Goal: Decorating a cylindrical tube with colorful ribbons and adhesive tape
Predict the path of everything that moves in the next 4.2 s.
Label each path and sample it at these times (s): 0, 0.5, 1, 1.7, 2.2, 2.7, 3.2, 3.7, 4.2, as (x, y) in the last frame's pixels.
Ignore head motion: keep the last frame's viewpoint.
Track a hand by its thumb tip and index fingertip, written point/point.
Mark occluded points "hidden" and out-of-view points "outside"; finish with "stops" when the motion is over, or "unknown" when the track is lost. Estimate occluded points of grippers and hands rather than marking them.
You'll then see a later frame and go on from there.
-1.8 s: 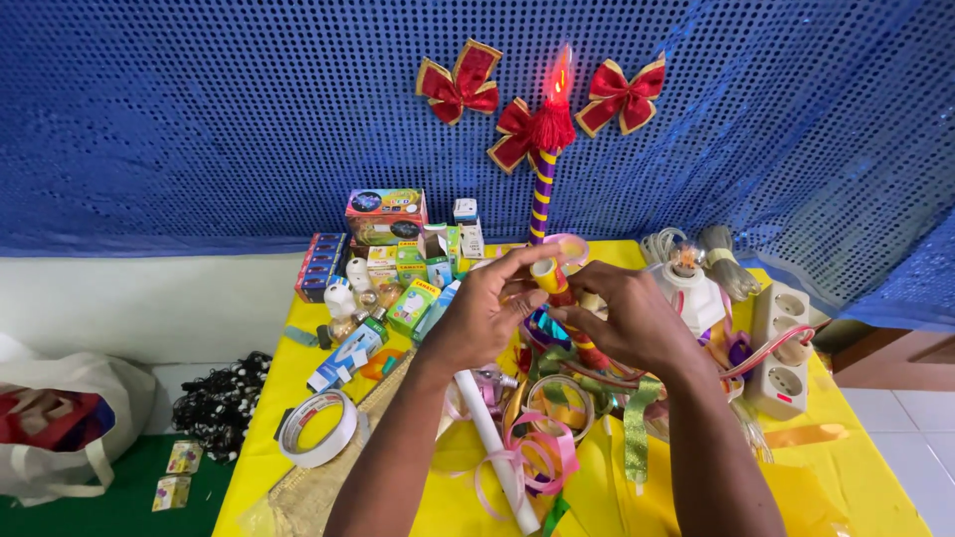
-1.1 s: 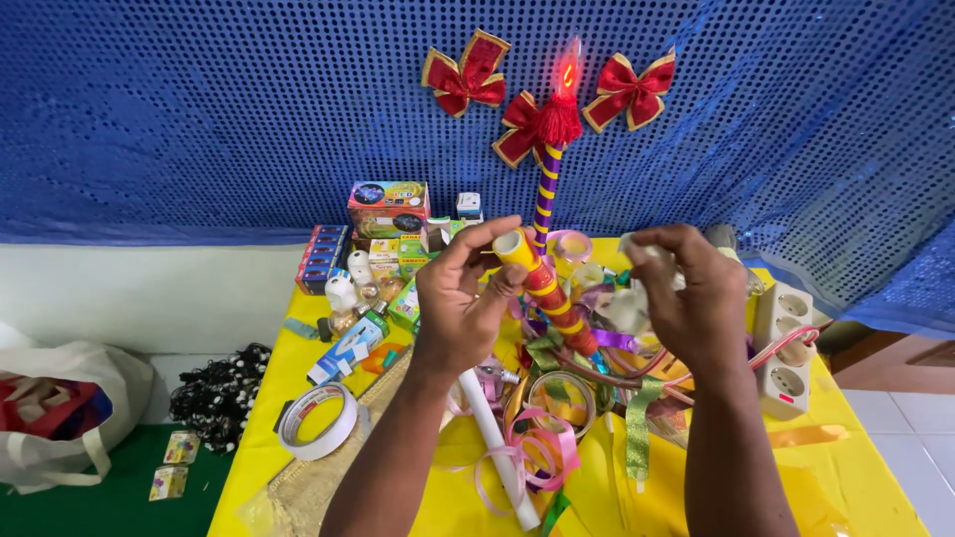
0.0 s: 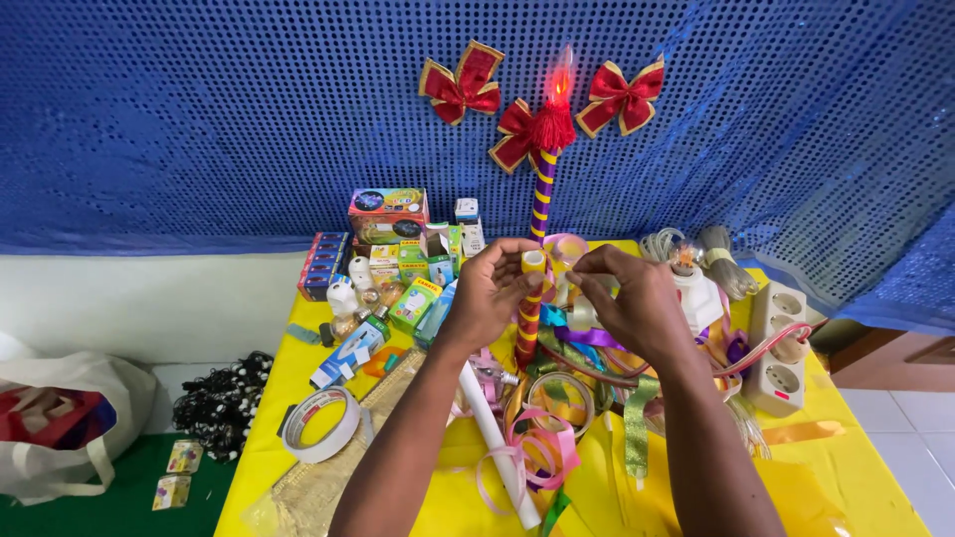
cream satin ribbon strip: (576, 295) (565, 283) (562, 287) (563, 284) (562, 281) (578, 278) (561, 280) (567, 278) (569, 281)
left hand: (547, 275)/(541, 247) (555, 283)/(549, 251) (556, 286)/(550, 254) (554, 279)/(557, 251) (546, 274)/(546, 247) (545, 276)/(548, 247) (549, 275)/(550, 251) (557, 280)/(559, 256) (556, 281)/(559, 255)
right hand: (582, 280)/(578, 272) (565, 279)/(556, 261) (566, 275)/(554, 264) (568, 269)/(563, 261) (567, 267)/(562, 261) (584, 261)/(579, 257) (563, 274)/(560, 267) stops

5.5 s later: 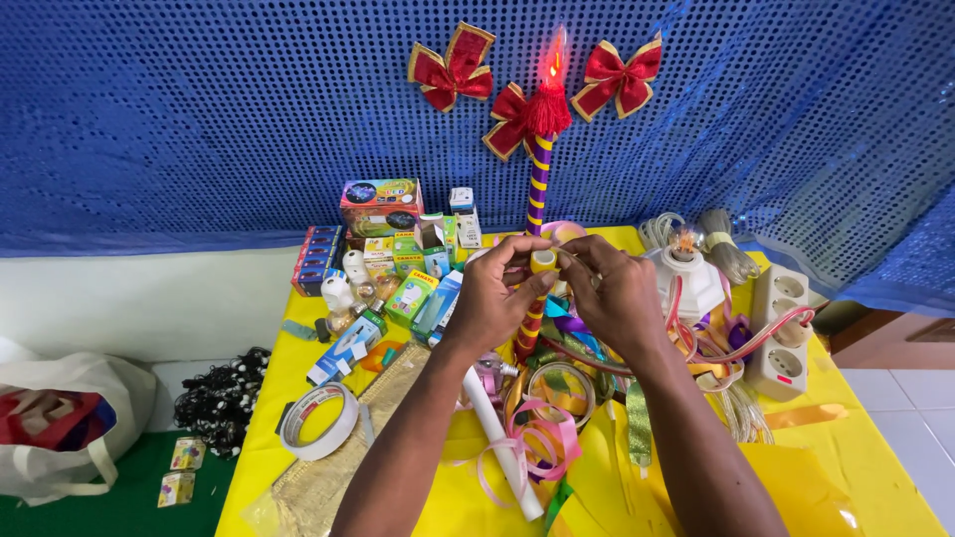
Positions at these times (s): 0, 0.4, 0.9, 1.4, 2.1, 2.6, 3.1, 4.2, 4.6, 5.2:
yellow tube wrapped in red ribbon: (534, 310) (534, 311) (534, 310) (534, 310) (532, 313) (533, 310) (534, 311) (534, 309) (516, 302) (500, 295)
cream satin ribbon strip: (567, 272) (565, 271) (562, 273) (563, 277) (563, 280) (560, 289) (562, 323) (569, 307) (566, 296) (523, 260)
left hand: (556, 275)/(553, 244) (556, 275)/(552, 245) (560, 277)/(550, 247) (560, 276)/(546, 246) (560, 277)/(552, 247) (562, 279)/(548, 246) (563, 278)/(552, 237) (562, 285)/(546, 254) (544, 269)/(516, 240) (508, 244)/(464, 226)
right hand: (563, 260)/(560, 253) (563, 261)/(558, 251) (562, 261)/(555, 255) (563, 260)/(554, 250) (562, 267)/(550, 255) (564, 271)/(553, 254) (565, 275)/(552, 255) (566, 272)/(551, 257) (596, 251)/(554, 255) (518, 326)/(519, 303)

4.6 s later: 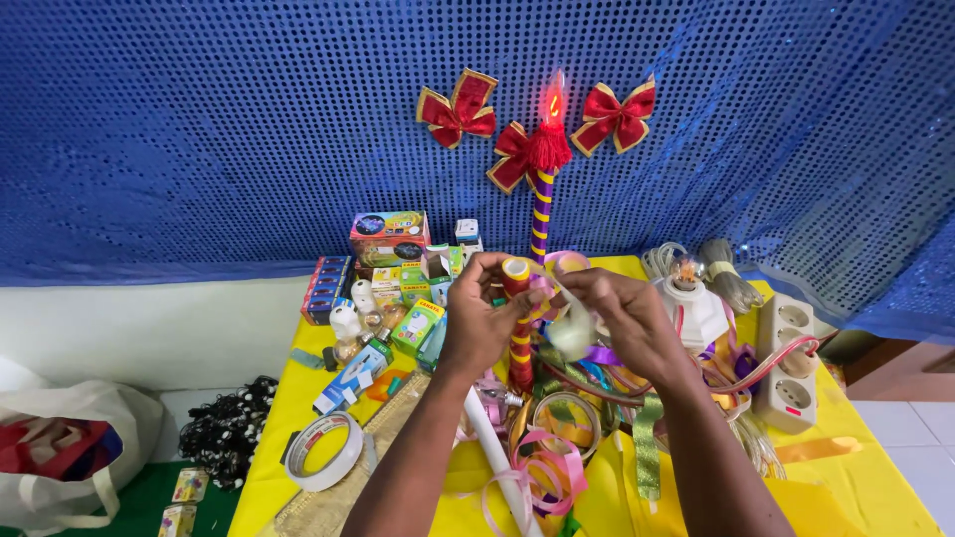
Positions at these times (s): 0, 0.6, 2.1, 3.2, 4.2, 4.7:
yellow tube wrapped in red ribbon: (519, 328) (504, 322) (529, 306) (542, 314) (539, 327) (538, 331)
cream satin ribbon strip: (569, 322) (526, 288) (493, 286) (519, 274) (521, 301) (525, 296)
left hand: (546, 296)/(519, 268) (510, 272)/(468, 255) (505, 281)/(487, 241) (512, 272)/(501, 239) (511, 293)/(515, 255) (513, 282)/(514, 252)
right hand: (596, 279)/(556, 282) (522, 352)/(523, 330) (524, 328)/(520, 304) (540, 324)/(525, 320) (537, 336)/(522, 340) (544, 315)/(531, 282)

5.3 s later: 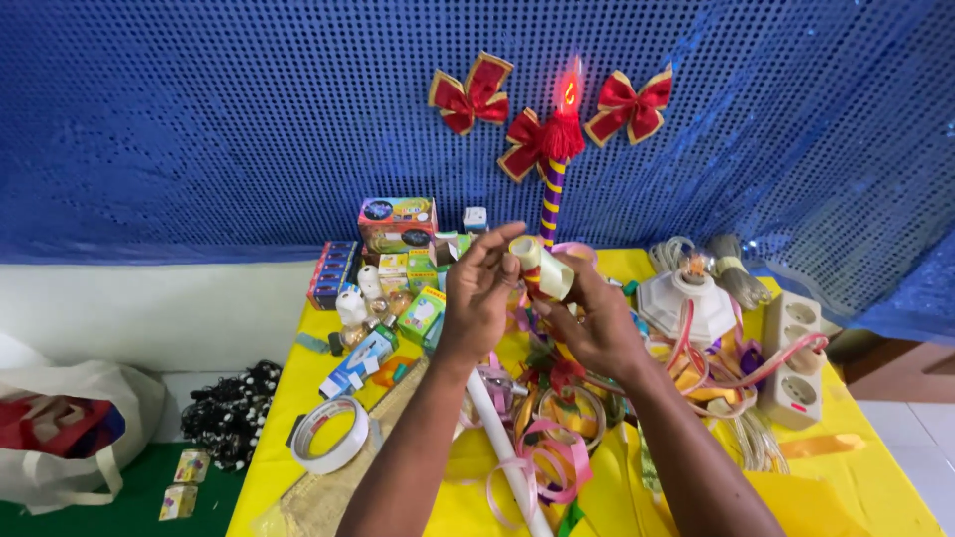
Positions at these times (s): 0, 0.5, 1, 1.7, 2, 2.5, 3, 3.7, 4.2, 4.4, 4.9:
yellow tube wrapped in red ribbon: (548, 306) (554, 299) (546, 316) (542, 320) (543, 310) (541, 312) (554, 307) (559, 296) (562, 291) (565, 287) (559, 297)
cream satin ribbon strip: (549, 270) (559, 267) (552, 269) (541, 292) (509, 272) (512, 269) (534, 260) (541, 257) (524, 250) stops
left hand: (519, 262)/(524, 232) (523, 261)/(530, 232) (530, 265)/(521, 230) (529, 263)/(520, 234) (528, 272)/(519, 237) (535, 271)/(520, 235) (526, 284)/(530, 246) (546, 268)/(549, 264) (500, 256)/(505, 258) (501, 258)/(504, 265) (507, 263)/(521, 220)
right hand: (544, 305)/(547, 261) (543, 304)/(558, 252) (538, 310)/(550, 263) (544, 331)/(540, 338) (542, 317)/(530, 318) (533, 302)/(545, 241) (549, 286)/(564, 228) (557, 289)/(566, 228) (553, 290)/(566, 231) (558, 289)/(574, 230) (556, 299)/(556, 242)

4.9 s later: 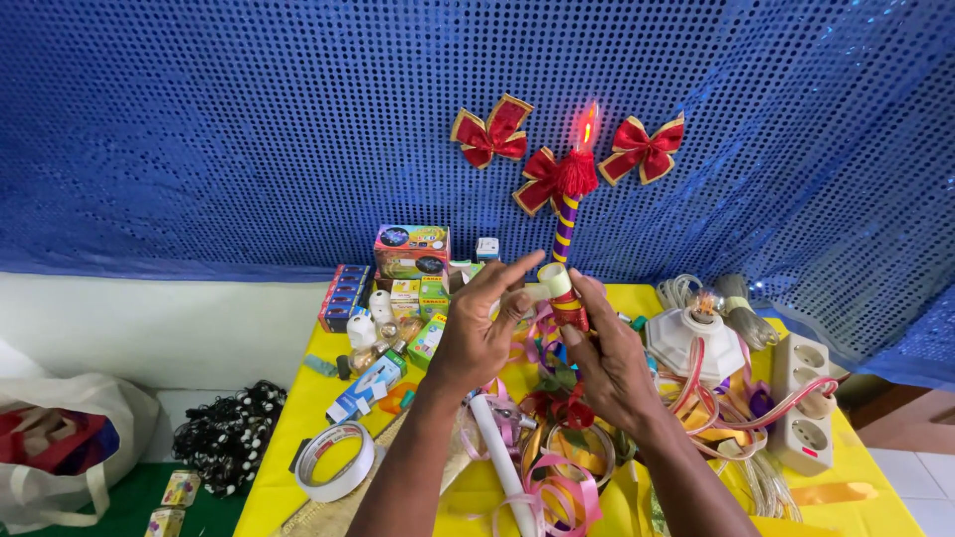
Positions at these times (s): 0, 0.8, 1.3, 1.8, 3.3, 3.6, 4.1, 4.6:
yellow tube wrapped in red ribbon: (575, 328) (564, 338) (560, 353) (575, 359) (572, 358) (567, 358) (568, 366) (571, 375)
left hand: (529, 293)/(543, 251) (523, 299)/(539, 271) (521, 296)/(505, 277) (539, 296)/(539, 272) (531, 287)/(530, 294) (523, 283)/(524, 290) (529, 288)/(537, 269) (540, 289)/(561, 276)
right hand: (572, 330)/(574, 274) (566, 336)/(561, 285) (556, 344)/(551, 290) (566, 336)/(559, 290) (567, 324)/(560, 272) (563, 329)/(559, 274) (566, 338)/(564, 274) (571, 345)/(566, 275)

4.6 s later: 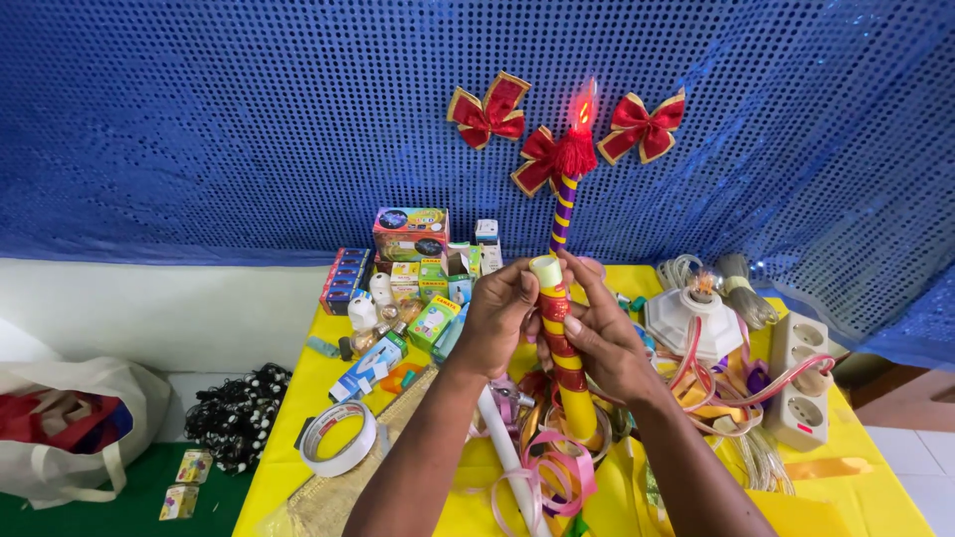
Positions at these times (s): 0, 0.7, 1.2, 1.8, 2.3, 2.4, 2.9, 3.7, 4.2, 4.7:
yellow tube wrapped in red ribbon: (567, 355) (550, 324) (554, 301) (571, 293) (555, 287) (553, 284) (552, 275) (556, 298) (545, 288) (546, 296)
cream satin ribbon strip: (546, 272) (527, 252) (515, 248) (520, 249) (485, 240) (483, 240) (484, 238) (515, 247) (490, 233) (496, 235)
left hand: (536, 271)/(558, 257) (517, 261)/(531, 252) (528, 272)/(537, 242) (554, 285)/(548, 245) (519, 266)/(508, 227) (521, 266)/(506, 227) (529, 269)/(509, 239) (543, 289)/(547, 252) (522, 273)/(520, 238) (524, 277)/(524, 240)
right hand: (566, 325)/(562, 256) (547, 336)/(552, 266) (559, 323)/(568, 257) (567, 323)/(575, 262) (578, 326)/(576, 286) (574, 321)/(576, 280) (572, 309)/(575, 276) (574, 317)/(579, 358) (566, 332)/(563, 295) (575, 325)/(579, 326)

